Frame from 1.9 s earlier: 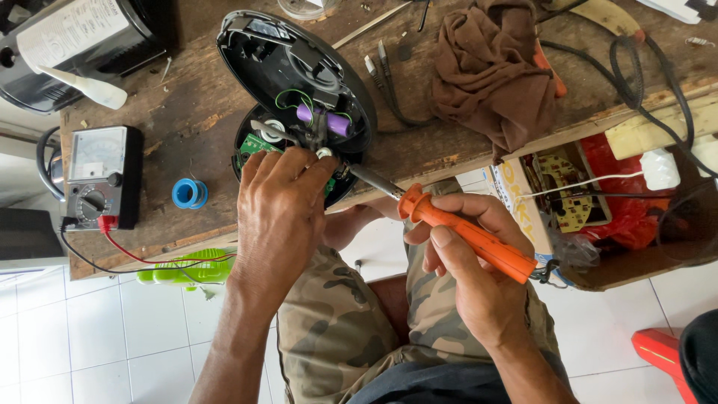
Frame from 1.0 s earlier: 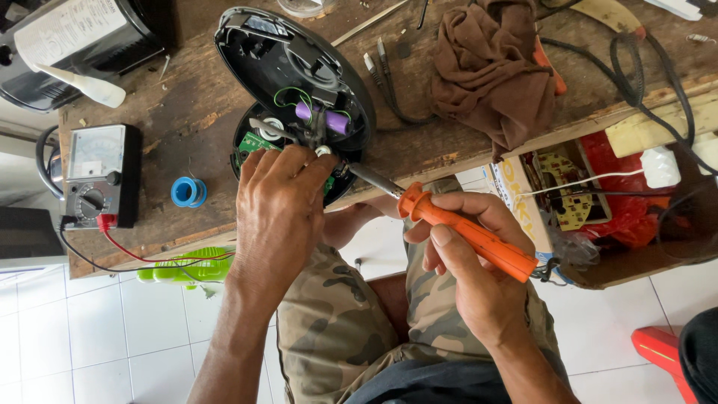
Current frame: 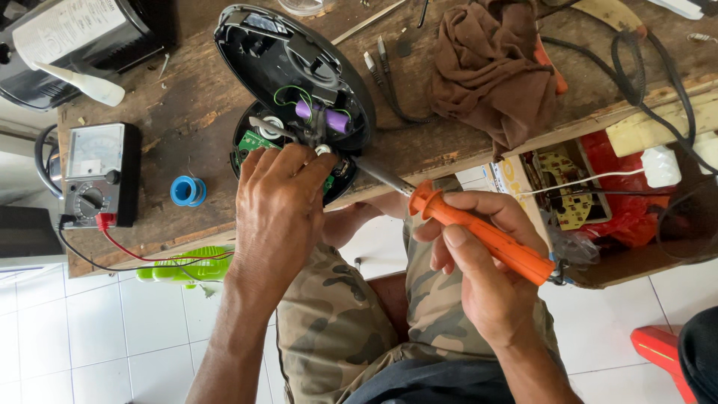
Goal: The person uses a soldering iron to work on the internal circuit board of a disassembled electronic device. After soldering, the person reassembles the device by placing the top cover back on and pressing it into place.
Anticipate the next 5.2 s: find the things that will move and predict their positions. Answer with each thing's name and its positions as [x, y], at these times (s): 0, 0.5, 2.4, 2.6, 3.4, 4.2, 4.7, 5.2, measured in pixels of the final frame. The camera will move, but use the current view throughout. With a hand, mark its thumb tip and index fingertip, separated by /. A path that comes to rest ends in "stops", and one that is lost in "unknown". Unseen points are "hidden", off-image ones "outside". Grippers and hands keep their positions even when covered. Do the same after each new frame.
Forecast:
left hand: [320, 174]/[334, 159] [319, 173]/[334, 160] [318, 171]/[335, 166] [318, 170]/[335, 164] [318, 174]/[334, 164] [376, 215]/[335, 160] [345, 189]/[335, 158] [373, 211]/[332, 161]

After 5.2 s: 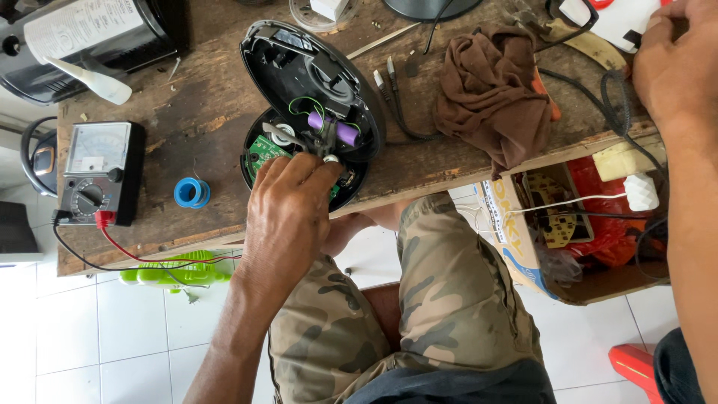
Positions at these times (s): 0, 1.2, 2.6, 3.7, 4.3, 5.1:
black domed speaker top cover: [314, 83] [314, 83] [312, 97] [302, 109] stops
black speaker base with green circuit board: [301, 156] [296, 169] [297, 167] [301, 168] [308, 175] [310, 173]
left hand: [377, 220]/[339, 170] [276, 190]/[268, 163] [258, 195]/[240, 165] [261, 171]/[252, 140] [278, 148]/[279, 119] [277, 163]/[279, 144]
right hand: [664, 18]/[655, 20] [437, 67]/[438, 34] [323, 99]/[315, 80] [300, 158]/[307, 105] [300, 172]/[308, 114] [309, 165]/[313, 113]

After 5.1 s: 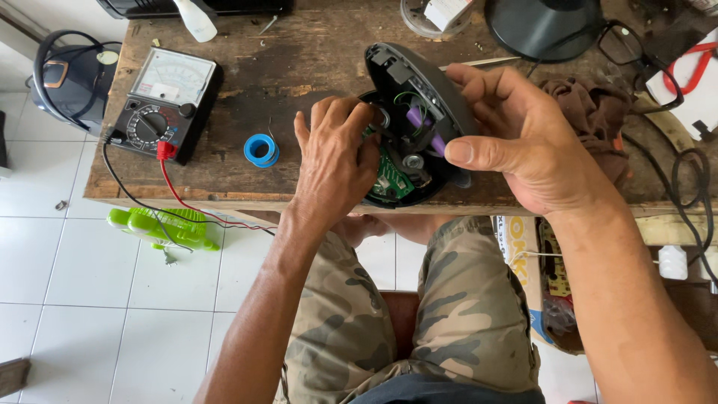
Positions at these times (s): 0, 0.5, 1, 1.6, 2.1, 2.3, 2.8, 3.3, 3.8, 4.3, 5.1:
black domed speaker top cover: [423, 103] [426, 101] [426, 100] [426, 101] [418, 112] [403, 125] [388, 141] [388, 140] [395, 139] stops
black speaker base with green circuit board: [399, 163] [400, 161] [400, 160] [399, 163] [400, 173] [375, 168] [376, 179] [376, 180] hidden hidden hidden
left hand: [370, 145]/[379, 127] [371, 140]/[379, 111] [382, 129]/[392, 108] [386, 128]/[390, 115] [386, 139]/[391, 124] [333, 144]/[314, 112] [335, 162]/[344, 133] [331, 166]/[335, 131] [333, 160]/[331, 131] [335, 157]/[337, 130] [336, 151]/[335, 125]
right hand: [455, 154]/[464, 106] [462, 158]/[468, 106] [459, 161]/[467, 105] [455, 161]/[466, 108] [435, 172]/[450, 98] [413, 194]/[438, 124] [392, 217]/[409, 144] [390, 216]/[400, 143] [436, 120]/[450, 89] [431, 106]/[459, 119] [445, 99]/[463, 111]

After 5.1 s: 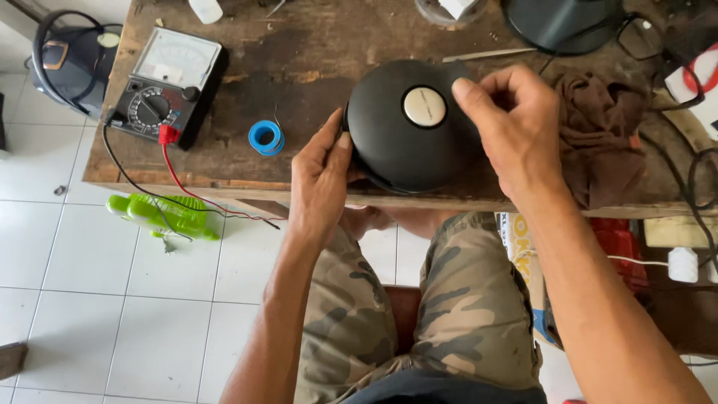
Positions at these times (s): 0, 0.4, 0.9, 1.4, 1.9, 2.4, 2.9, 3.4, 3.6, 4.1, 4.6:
left hand: [346, 132]/[345, 105] [355, 137]/[361, 107] [352, 131]/[361, 100] [353, 132]/[359, 101] [352, 134]/[358, 100] [352, 134]/[359, 101] [351, 131]/[355, 100] [364, 134]/[365, 101] [366, 138]/[361, 105] [379, 130]/[343, 89] [405, 99]/[375, 64]
right hand: [463, 80]/[481, 94] [458, 86]/[482, 108] [462, 83]/[480, 101] [462, 80]/[482, 99] [462, 81]/[483, 97] [458, 80]/[481, 91] [453, 77]/[480, 86] [446, 85]/[476, 86] [427, 102]/[476, 92] [447, 82]/[453, 63] [436, 87]/[451, 52]

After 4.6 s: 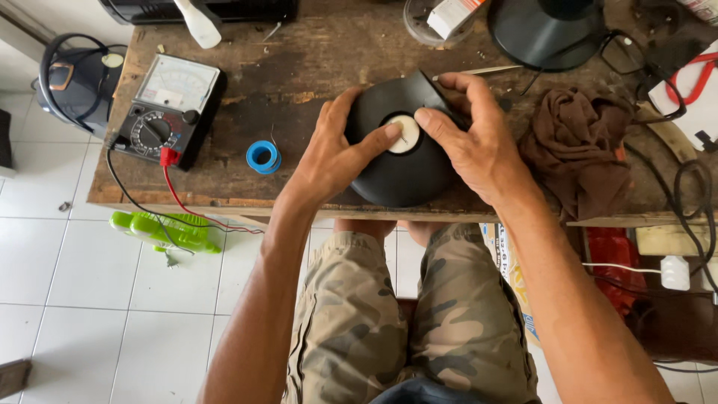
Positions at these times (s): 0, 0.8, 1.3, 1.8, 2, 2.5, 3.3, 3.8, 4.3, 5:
black multi-plug USB cable: hidden [496, 103] [478, 97] [482, 91] [482, 91] [482, 91] [482, 91] [490, 101] [494, 103] [516, 95]
left hand: [394, 126]/[366, 91] [374, 110]/[359, 89] [373, 114]/[353, 89] [376, 112]/[354, 89] [371, 124]/[348, 98] [363, 157]/[329, 127] [396, 274]/[365, 229] [430, 191]/[411, 129] [409, 187]/[390, 122] [400, 187]/[375, 109]
right hand: [422, 114]/[436, 80] [462, 165]/[464, 137] [483, 117]/[486, 97] [435, 125]/[455, 104] [449, 120]/[459, 106] [449, 139]/[462, 117] [453, 139]/[460, 117] [462, 148]/[463, 114] [460, 150]/[463, 118] [434, 166]/[397, 98]

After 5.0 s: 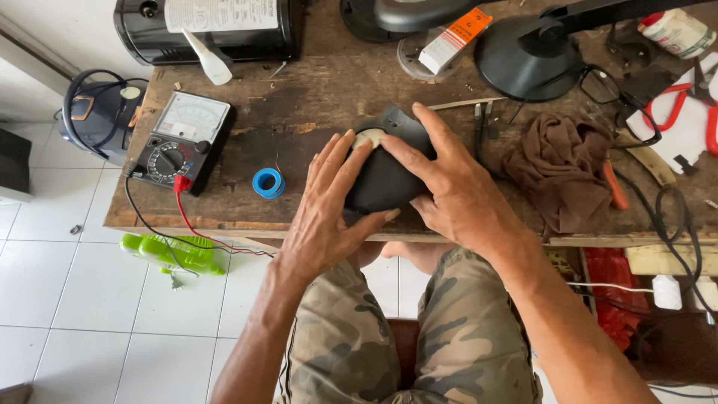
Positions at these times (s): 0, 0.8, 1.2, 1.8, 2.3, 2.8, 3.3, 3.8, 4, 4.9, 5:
black domed speaker top cover: [384, 163] [356, 158] [348, 141] [365, 139] [401, 149] [432, 158] [435, 160] [431, 164] stops
black speaker base with green circuit board: hidden hidden hidden hidden [380, 153] [416, 148] [418, 148] [413, 152] stops
black multi-plug USB cable: [479, 137] [479, 137] [443, 138] [449, 167] [455, 172] [464, 174] [497, 144] [509, 148] [514, 148] [503, 145] [504, 145]
left hand: [391, 215]/[366, 145] [386, 188]/[305, 152] [371, 179]/[291, 137] [382, 186]/[307, 134] [410, 191]/[355, 141] [417, 197]/[391, 144] [415, 203]/[386, 146] [420, 206]/[374, 146] [424, 207]/[369, 145] [418, 206]/[375, 149] [417, 207]/[375, 149]
right hand: [424, 194]/[386, 135] [381, 221]/[394, 178] [435, 154]/[447, 129] [436, 166]/[433, 158] [437, 173]/[438, 174] [437, 184]/[438, 183] [434, 181]/[437, 188] [436, 189]/[449, 175] [439, 190]/[453, 175] [435, 184]/[443, 186] [433, 185]/[442, 186]

